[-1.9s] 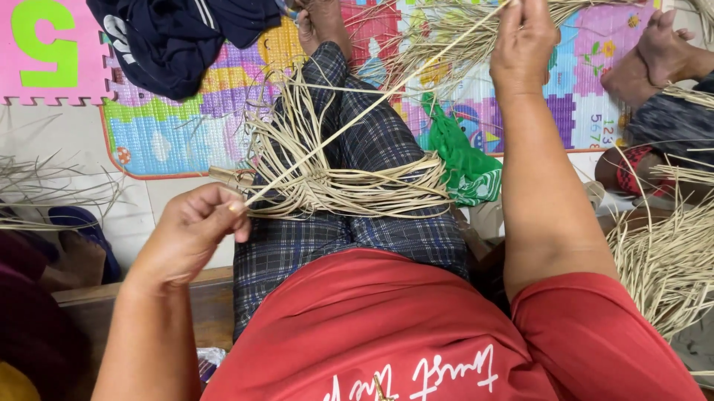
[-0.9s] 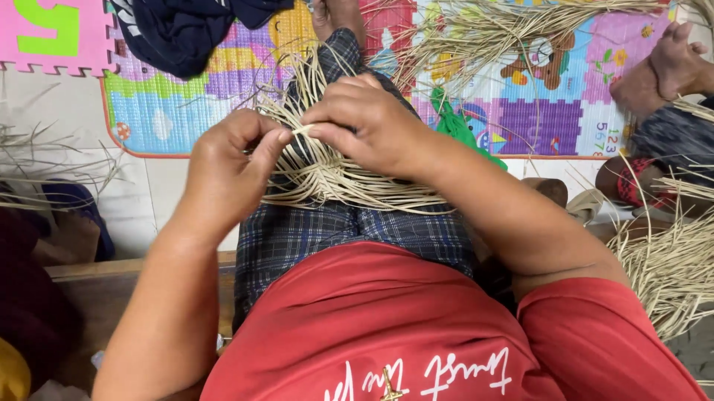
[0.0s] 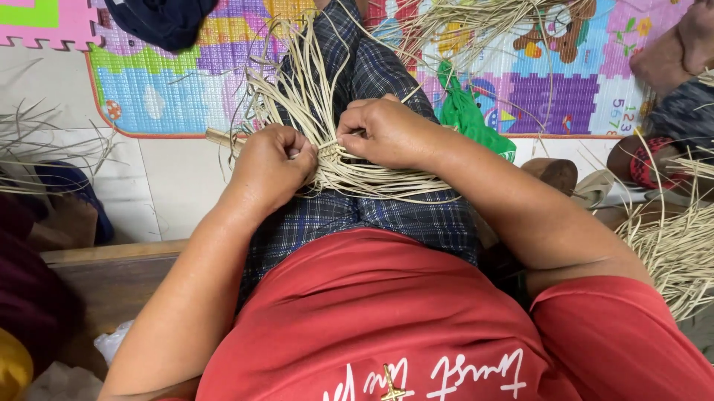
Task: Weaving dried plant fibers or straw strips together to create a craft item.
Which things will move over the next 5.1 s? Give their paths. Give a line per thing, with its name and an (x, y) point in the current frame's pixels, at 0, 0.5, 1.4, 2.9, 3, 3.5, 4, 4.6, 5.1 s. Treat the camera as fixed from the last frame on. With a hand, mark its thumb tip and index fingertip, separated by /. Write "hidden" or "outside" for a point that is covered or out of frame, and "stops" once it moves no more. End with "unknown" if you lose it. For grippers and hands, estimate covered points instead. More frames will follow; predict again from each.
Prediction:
woven straw piece with loose ends: (327, 165) (316, 170) (320, 175) (314, 173) (314, 173) (316, 171) (316, 176) (316, 172) (318, 171)
single long straw strip: (328, 145) (387, 113) (376, 128) (395, 119) (394, 118) (401, 109) (401, 110) (386, 121) (391, 116)
left hand: (311, 156)/(308, 162) (294, 167)/(290, 174) (306, 168)/(301, 175) (303, 161)/(300, 163) (305, 162)/(300, 164) (304, 161)/(299, 170) (301, 160)/(297, 171) (311, 163)/(304, 163) (309, 164)/(302, 169)
right hand: (343, 143)/(346, 149) (497, 64)/(501, 64) (339, 195)/(327, 173) (327, 187)/(318, 157) (328, 183)/(320, 157) (314, 148)/(307, 152) (304, 153)/(301, 150) (327, 187)/(337, 190) (334, 190)/(339, 188)

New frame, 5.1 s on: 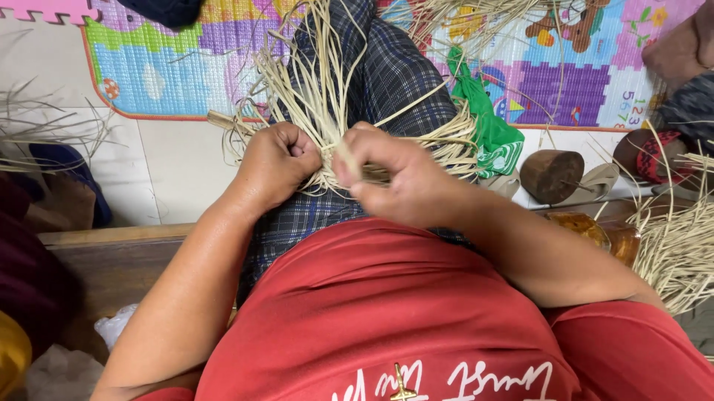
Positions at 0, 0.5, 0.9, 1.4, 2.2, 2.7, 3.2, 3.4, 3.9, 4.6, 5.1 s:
woven straw piece with loose ends: (328, 165) (328, 165) (330, 168) (334, 170) (335, 170) (337, 168) (341, 166) stops
single long straw strip: (404, 109) (404, 109) (401, 106) (401, 99) (402, 99) (402, 99) (408, 95) (410, 94) (414, 90) stops
right hand: (347, 187)/(352, 185) (346, 171)/(352, 177) (342, 178)/(351, 180) (344, 174)/(343, 173) (346, 167)/(345, 174) (353, 172)/(348, 172) (347, 150)/(334, 146) (350, 139)/(336, 122) (343, 148)/(343, 151) (337, 131)/(337, 131) (338, 133)/(336, 132)

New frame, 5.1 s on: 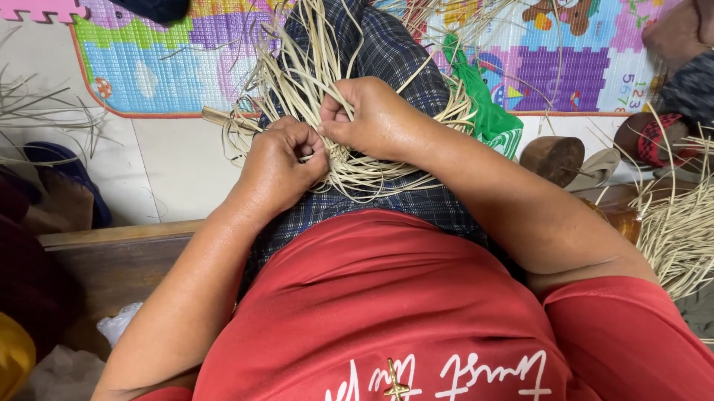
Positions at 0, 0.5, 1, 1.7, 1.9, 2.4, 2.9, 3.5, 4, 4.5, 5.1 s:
single long straw strip: (411, 78) (410, 76) (394, 95) (398, 90) (396, 91) (394, 96) (396, 93) (395, 96) (397, 95) (402, 87) (412, 77)
right hand: (330, 127)/(328, 126) (322, 126)/(320, 126) (354, 174)/(344, 173) (348, 169)/(340, 161) (354, 162)/(345, 166) (350, 160)/(353, 165) (352, 171)/(349, 162) (348, 163)/(351, 175) (349, 162)/(356, 178) (350, 151)/(341, 146) (343, 138)/(341, 137)

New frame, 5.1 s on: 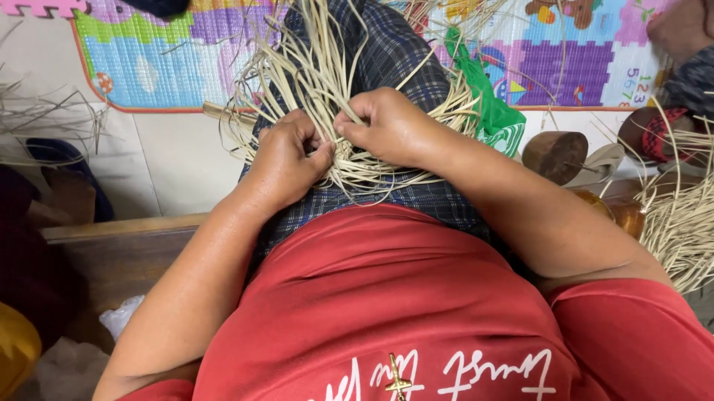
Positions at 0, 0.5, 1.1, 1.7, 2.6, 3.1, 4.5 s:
single long straw strip: (412, 72) (412, 76) (405, 87) (408, 81) (401, 92) (401, 91) (413, 78)
right hand: (343, 134)/(341, 133) (341, 138)/(338, 138) (342, 166)/(340, 159) (354, 162)/(350, 153) (353, 165)/(352, 165) (361, 162)/(358, 165) (345, 132)/(341, 132)

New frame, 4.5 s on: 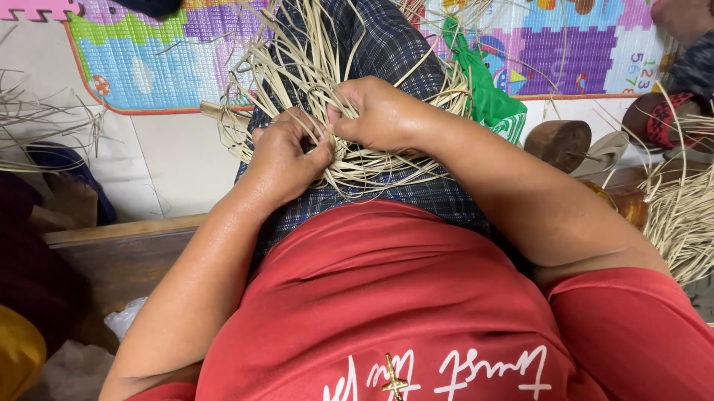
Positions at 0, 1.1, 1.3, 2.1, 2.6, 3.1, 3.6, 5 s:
single long straw strip: (409, 71) (399, 88) (397, 86) (406, 97) hidden hidden hidden hidden
right hand: (341, 128)/(337, 128) (349, 172)/(346, 165) (345, 176)/(340, 165) (351, 161)/(360, 166) (362, 154)/(359, 157) (353, 131)/(339, 121) (361, 136)/(369, 131) (460, 67)/(483, 14)

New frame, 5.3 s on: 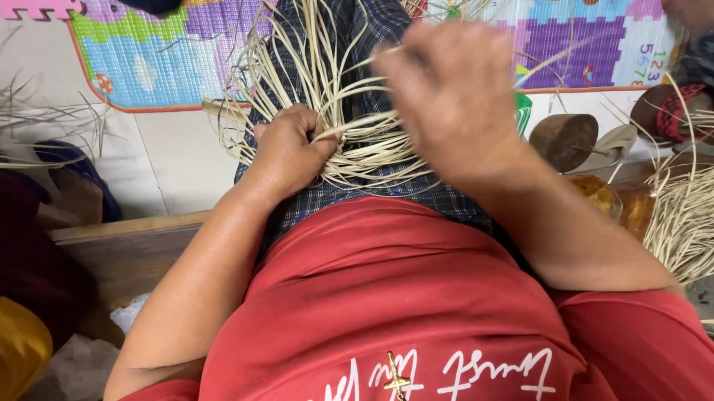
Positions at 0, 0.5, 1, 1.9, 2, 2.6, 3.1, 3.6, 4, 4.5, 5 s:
woven straw piece with loose ends: (339, 151) (341, 151) (334, 156) (305, 155) (303, 152) (302, 147) (298, 141) (314, 144) (318, 142) (318, 142) (310, 143)
left hand: (338, 138)/(321, 153) (329, 134)/(325, 145) (332, 134)/(322, 147) (301, 133)/(299, 135) (302, 127)/(298, 131) (168, 19)/(174, 41) (241, 113)/(243, 120) (309, 140)/(309, 133) (315, 143)/(314, 130) (308, 123)/(306, 123) (297, 119)/(298, 117)
right hand: (388, 83)/(371, 57) (363, 135)/(362, 133) (358, 172)/(341, 158) (332, 191)/(328, 163) (325, 189)/(329, 159) (325, 162)/(333, 140) (324, 157)/(325, 127) (326, 165)/(331, 126) (337, 129)/(329, 124) (338, 130)/(333, 126) (328, 149)/(321, 140)

